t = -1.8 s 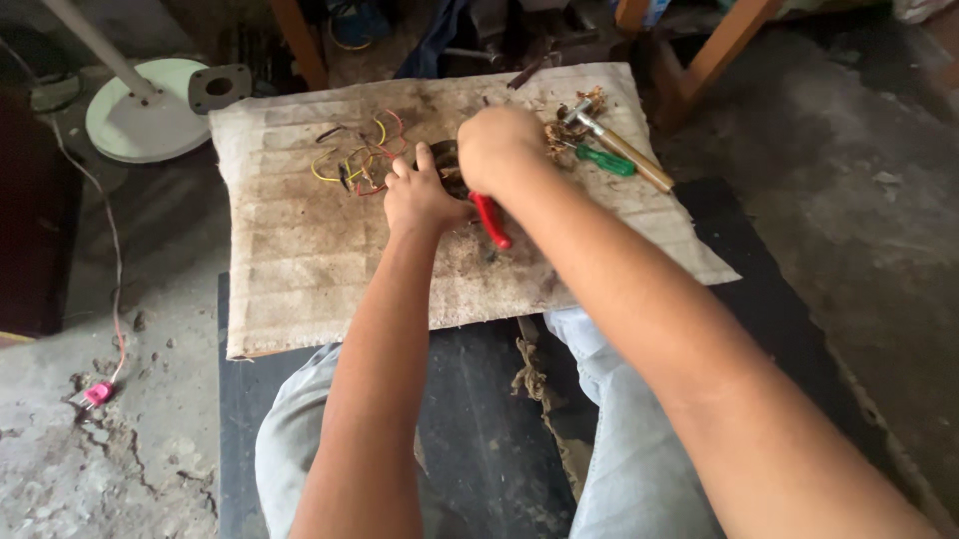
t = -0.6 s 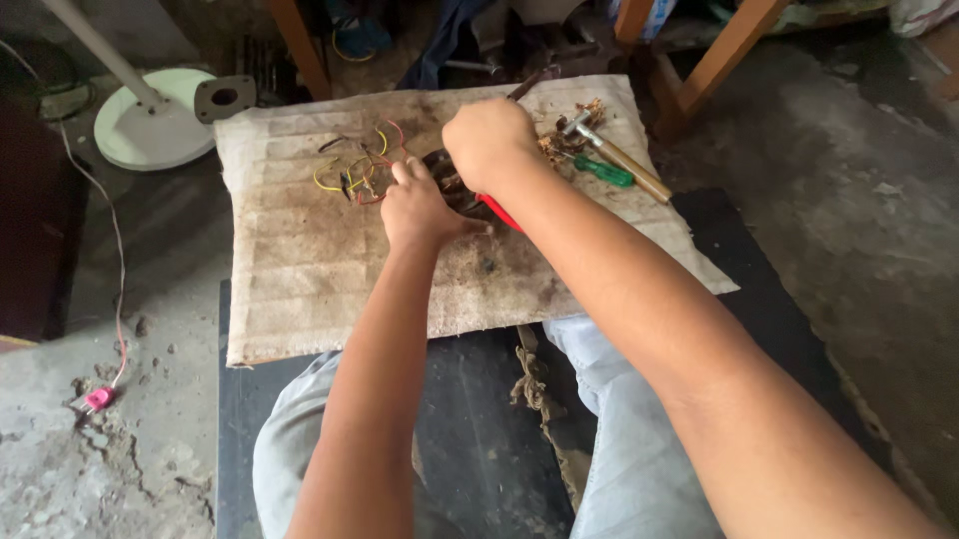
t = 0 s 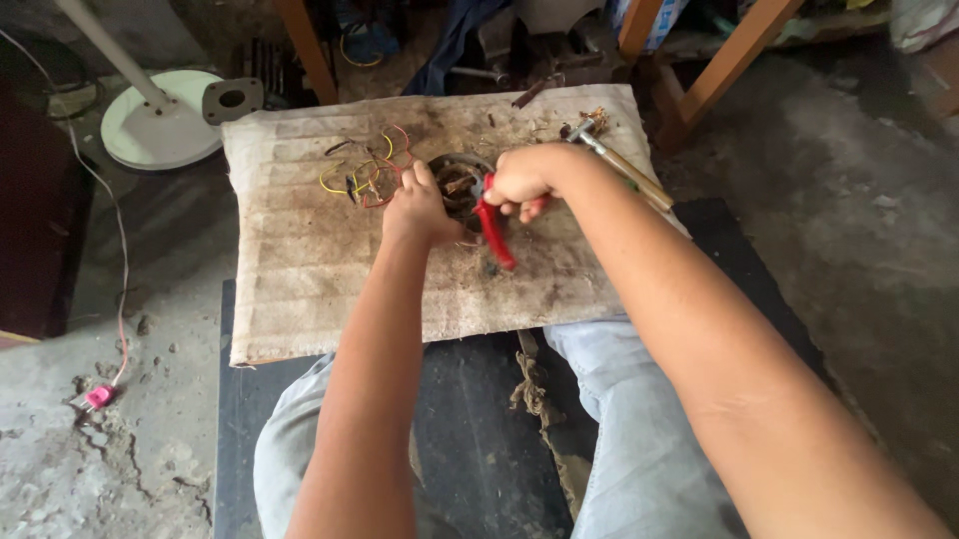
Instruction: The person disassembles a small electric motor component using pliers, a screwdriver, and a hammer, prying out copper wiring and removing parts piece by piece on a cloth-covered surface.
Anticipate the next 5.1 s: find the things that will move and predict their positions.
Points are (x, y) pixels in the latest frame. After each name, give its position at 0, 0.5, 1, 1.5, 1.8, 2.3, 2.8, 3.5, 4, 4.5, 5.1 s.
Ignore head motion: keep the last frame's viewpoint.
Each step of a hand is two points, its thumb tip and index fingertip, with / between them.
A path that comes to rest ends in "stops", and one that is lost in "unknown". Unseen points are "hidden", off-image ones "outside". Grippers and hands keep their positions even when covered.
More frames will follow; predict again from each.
red-handled pliers: (491, 214) (496, 209) (500, 205) (508, 199) (495, 188) (502, 216) (494, 209) (487, 210) (489, 189) (499, 198) (491, 184)
right hand: (488, 200)/(500, 212) (496, 182)/(491, 175) (493, 180)/(502, 194) (514, 176)/(509, 177) (498, 151)/(510, 166) (496, 185)/(502, 185) (489, 179)/(510, 182) (491, 198)/(500, 226) (487, 195)/(508, 192) (503, 177)/(509, 174) (497, 191)/(514, 189)

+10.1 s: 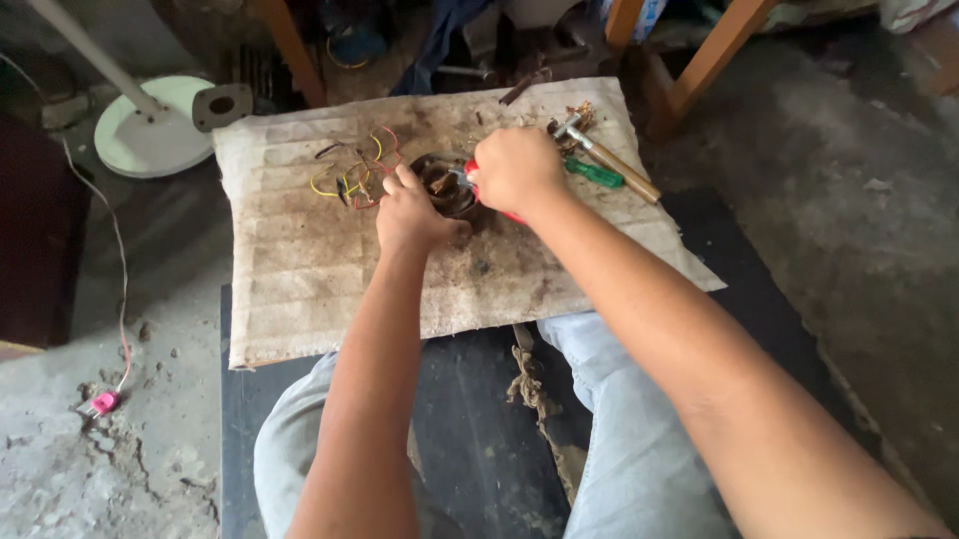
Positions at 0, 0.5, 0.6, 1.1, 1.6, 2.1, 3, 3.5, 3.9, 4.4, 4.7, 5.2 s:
red-handled pliers: (474, 177) (487, 184) (488, 187) (492, 200) (499, 186) (498, 166) (506, 164) (498, 167) (503, 184) (500, 185) (473, 180) (500, 186)
round motor stator with copper windings: (445, 187) (447, 189) (447, 189) (447, 182) (449, 185) (452, 185) (465, 179) (463, 179) (462, 182) (462, 188) (452, 186) (454, 189)
left hand: (466, 233)/(393, 164) (468, 236)/(392, 168) (469, 234)/(393, 165) (467, 231)/(394, 164) (468, 233)/(393, 166) (463, 236)/(398, 158) (461, 227)/(459, 172) (461, 224)/(441, 151) (483, 229)/(435, 141) (481, 235)/(428, 158) (487, 229)/(423, 167) (485, 227)/(425, 169)
right hand: (479, 181)/(500, 177) (485, 169)/(505, 168) (491, 171)/(506, 174) (519, 246)/(509, 170) (536, 207)/(536, 193) (527, 172)/(531, 157) (551, 189)/(540, 173) (537, 186)/(529, 164) (534, 221)/(531, 203) (536, 223)/(527, 203) (513, 192)/(487, 192) (533, 175)/(508, 158)

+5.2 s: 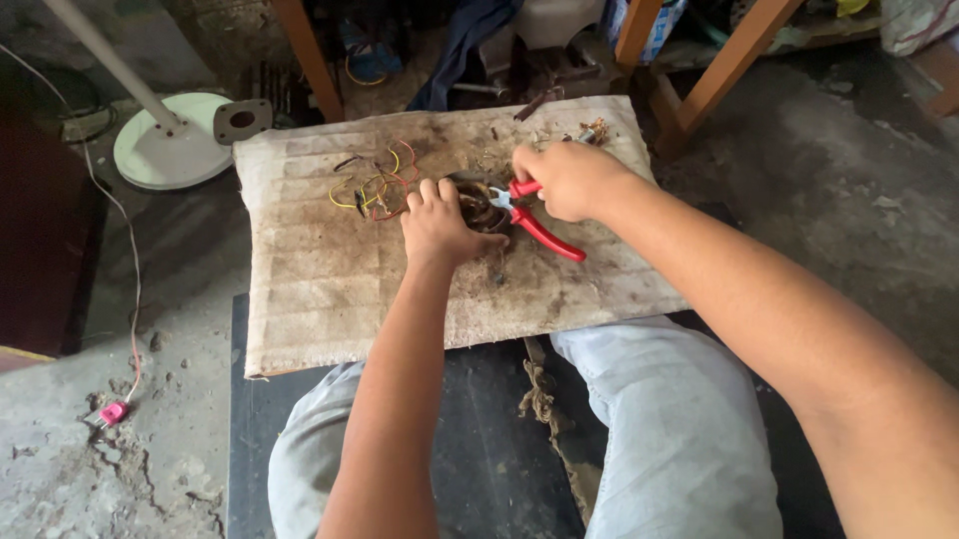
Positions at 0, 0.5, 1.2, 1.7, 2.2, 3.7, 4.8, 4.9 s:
red-handled pliers: (520, 205) (515, 213) (508, 223) (496, 222) (497, 230) (511, 245) (503, 250) (502, 249)
left hand: (502, 244)/(444, 187) (504, 244)/(443, 188) (503, 243)/(442, 187) (503, 235)/(438, 187) (492, 236)/(438, 189) (490, 251)/(432, 191) stops
right hand: (553, 195)/(528, 178) (538, 206)/(515, 191) (502, 182)/(499, 179) (519, 188)/(518, 178) (503, 195)/(508, 185) (495, 195)/(502, 191) (493, 194)/(494, 196) (490, 193)/(492, 195)

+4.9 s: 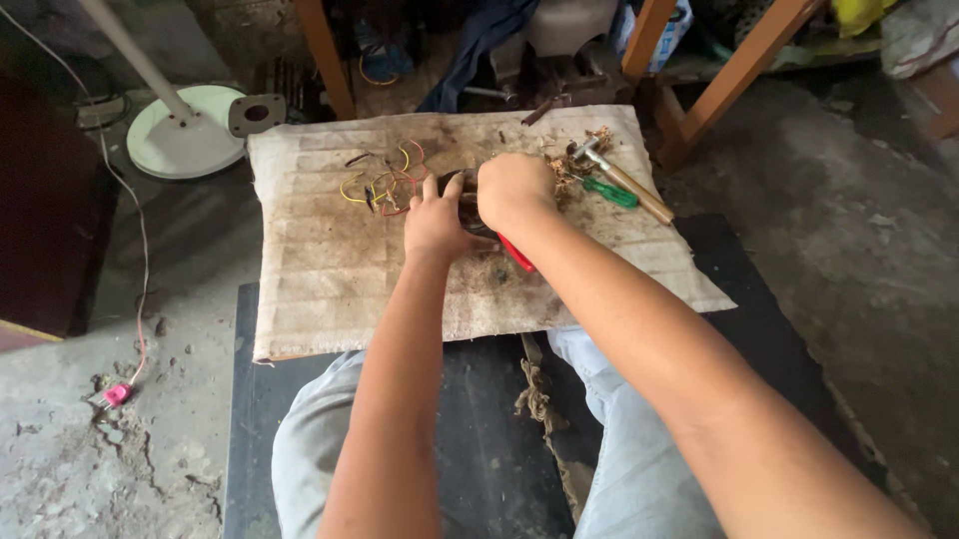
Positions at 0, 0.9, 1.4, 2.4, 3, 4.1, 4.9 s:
red-handled pliers: (508, 246) (497, 214) (496, 212) (494, 204) (497, 209) (503, 211) (508, 209)
left hand: (491, 252)/(458, 173) (489, 239)/(444, 176) (485, 233)/(439, 176) (485, 229)/(432, 180) (489, 239)/(431, 186) (495, 240)/(434, 183) (478, 202)/(442, 176)
right hand: (499, 190)/(500, 193) (487, 192)/(500, 209) (489, 203)/(515, 214) (492, 207)/(517, 224) (491, 212)/(514, 218) (502, 208)/(524, 204) (507, 206)/(530, 204)

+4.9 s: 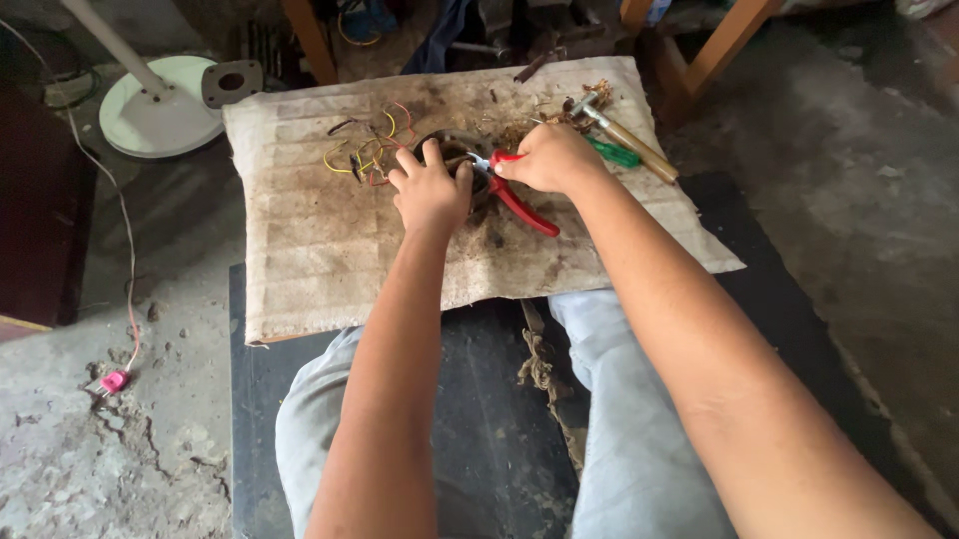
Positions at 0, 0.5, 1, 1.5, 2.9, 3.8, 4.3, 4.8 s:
left hand: (469, 168)/(430, 142) (467, 170)/(431, 148) (468, 171)/(429, 150) (465, 185)/(433, 154) (484, 216)/(414, 134) (475, 175)/(414, 135) (462, 183)/(412, 137) (463, 185)/(418, 137)
right hand: (499, 171)/(523, 169) (499, 171)/(524, 170) (499, 171)/(525, 166) (508, 170)/(526, 166) (493, 180)/(518, 178) (504, 195)/(519, 166) stops

